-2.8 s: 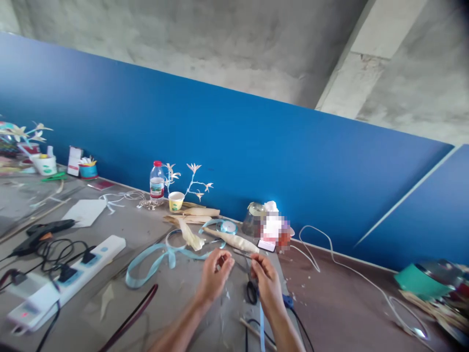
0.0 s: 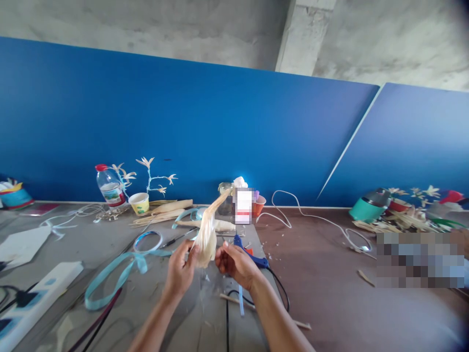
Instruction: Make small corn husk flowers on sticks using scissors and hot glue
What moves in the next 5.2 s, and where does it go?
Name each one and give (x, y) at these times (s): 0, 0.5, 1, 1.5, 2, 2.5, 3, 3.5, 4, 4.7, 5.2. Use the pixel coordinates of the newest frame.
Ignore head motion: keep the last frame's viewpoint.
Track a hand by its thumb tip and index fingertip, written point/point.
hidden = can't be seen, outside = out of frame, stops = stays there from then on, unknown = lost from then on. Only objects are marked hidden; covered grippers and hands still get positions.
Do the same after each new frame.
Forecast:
broad dried corn husk: (206, 236) (209, 237) (207, 232) (176, 229) (139, 236) (134, 238) stops
narrow corn husk strip: hidden hidden (224, 249) (261, 232) (244, 238) (214, 245) (200, 248) (196, 260) (196, 258) (216, 232) (224, 247)
left hand: (198, 248)/(201, 250) (195, 247)/(199, 248) (190, 244)/(194, 245) (166, 236)/(167, 240) (159, 234)/(149, 230) (208, 251)/(212, 253) (204, 249)/(200, 260) (185, 238)/(183, 247) (178, 235)/(181, 242) (214, 256)/(211, 266) (220, 268)/(217, 274)
right hand: (222, 243)/(218, 257) (217, 258)/(220, 260) (230, 253)/(233, 257) (270, 239)/(268, 243) (245, 243)/(246, 249) (212, 265)/(215, 271) (208, 277)/(213, 280) (208, 288)/(215, 290) (210, 276)/(215, 282) (214, 252)/(215, 258) (226, 242)/(229, 247)

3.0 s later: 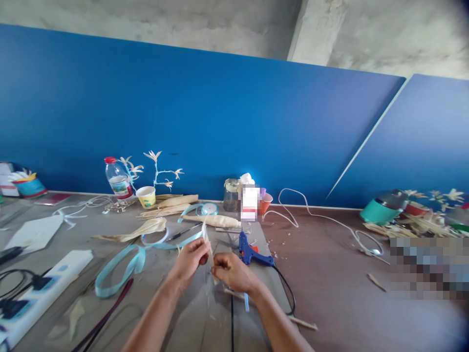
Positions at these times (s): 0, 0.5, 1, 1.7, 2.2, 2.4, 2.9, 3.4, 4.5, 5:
narrow corn husk strip: (206, 242) (202, 255) (202, 252) (222, 228) (231, 243) (230, 243) (214, 233) (210, 224) (207, 228) (212, 236)
blue hot glue gun: (251, 253) (251, 253) (251, 253) (251, 253) (251, 253) (251, 253) (251, 253) (238, 252) (268, 249) (271, 252)
left hand: (211, 244)/(206, 255) (192, 233)/(190, 241) (185, 229)/(187, 236) (220, 251)/(217, 261) (226, 263)/(222, 270) (226, 258)/(225, 264) (215, 248)/(213, 258) (209, 243)/(209, 250) (211, 244)/(210, 251) (214, 248)/(213, 255)
right hand: (214, 271)/(219, 276) (214, 283)/(221, 285) (216, 271)/(221, 277) (220, 248)/(221, 253) (232, 238)/(235, 243) (231, 238)/(234, 244) (239, 230)/(238, 233) (243, 251)/(239, 252) (282, 260)/(273, 241) (242, 257)/(238, 248)

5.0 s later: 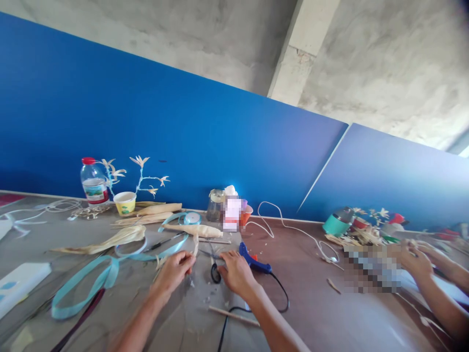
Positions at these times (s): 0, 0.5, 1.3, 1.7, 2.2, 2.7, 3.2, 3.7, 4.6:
narrow corn husk strip: (196, 244) (201, 240) (199, 234) (187, 236) (186, 228) (188, 223) (197, 232) (197, 243) (203, 235)
black-handled scissors: (215, 266) (214, 264) (220, 258) (216, 253) (211, 257) (203, 260) (201, 265) (201, 265) (204, 262)
left hand: (197, 257)/(195, 264) (197, 257)/(195, 265) (197, 256)/(198, 257) (195, 251)/(194, 255) (192, 249)/(191, 256) (190, 248)/(188, 256) (192, 250)/(190, 259) (193, 252)/(192, 261) (196, 254)/(193, 263)
right hand: (224, 266)/(221, 257) (217, 265)/(218, 257) (223, 260)/(220, 254) (216, 257)/(212, 253) (213, 258)/(205, 262) (198, 276)/(197, 268) (196, 278)/(195, 274) (196, 277)/(193, 271) (199, 271)/(196, 268)

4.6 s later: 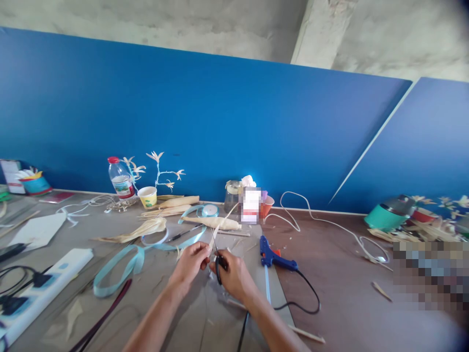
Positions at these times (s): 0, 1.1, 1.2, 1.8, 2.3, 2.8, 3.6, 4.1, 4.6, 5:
narrow corn husk strip: (218, 228) (217, 229) (211, 237) (199, 236) (193, 236) (200, 241) (220, 244) (223, 250) (216, 249) (208, 245)
black-handled scissors: (218, 258) (219, 256) (218, 255) (216, 260) (215, 261) (225, 254) (234, 244) (232, 244) (227, 254) (214, 255)
left hand: (212, 247)/(210, 256) (206, 245)/(205, 250) (205, 243)/(203, 248) (197, 239)/(194, 239) (194, 238)/(191, 239) (197, 237)/(195, 239) (216, 249)/(212, 250) (221, 256)/(223, 261) (213, 247)/(210, 254) (209, 245)/(207, 250)
right hand: (216, 264)/(213, 261) (216, 263)/(214, 262) (216, 263)/(214, 263) (213, 269)/(210, 263) (213, 271)/(209, 265) (220, 263)/(220, 254) (225, 249)/(230, 237) (226, 254)/(228, 240) (221, 259)/(222, 246) (213, 268)/(209, 258)

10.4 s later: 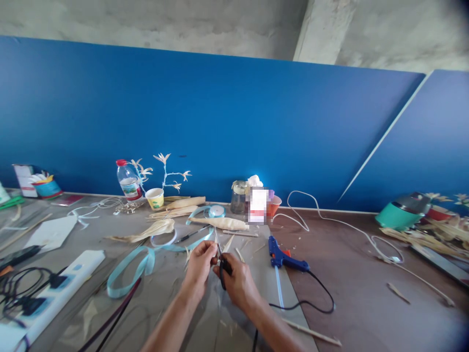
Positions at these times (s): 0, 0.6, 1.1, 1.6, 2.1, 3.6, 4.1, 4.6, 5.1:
narrow corn husk strip: (215, 242) (216, 241) (217, 243) (221, 246) (235, 254) (249, 241) stops
black-handled scissors: (221, 257) (239, 251) stops
short corn husk piece: (229, 243) (229, 243) (229, 243) (229, 243) (229, 243) (229, 243) (232, 255) (231, 261) (229, 253)
left hand: (219, 244)/(217, 251) (218, 244)/(216, 252) (219, 244)/(217, 253) (223, 248)/(221, 254) (236, 260)/(232, 267) (223, 260)/(221, 263) (233, 266)/(236, 272) (218, 253)/(220, 257) (217, 260)/(220, 264)
right hand: (220, 268)/(217, 265) (236, 262)/(239, 249) (240, 262)/(241, 255) (242, 250)/(240, 249) (238, 247)/(237, 253) (246, 241)/(248, 251) stops

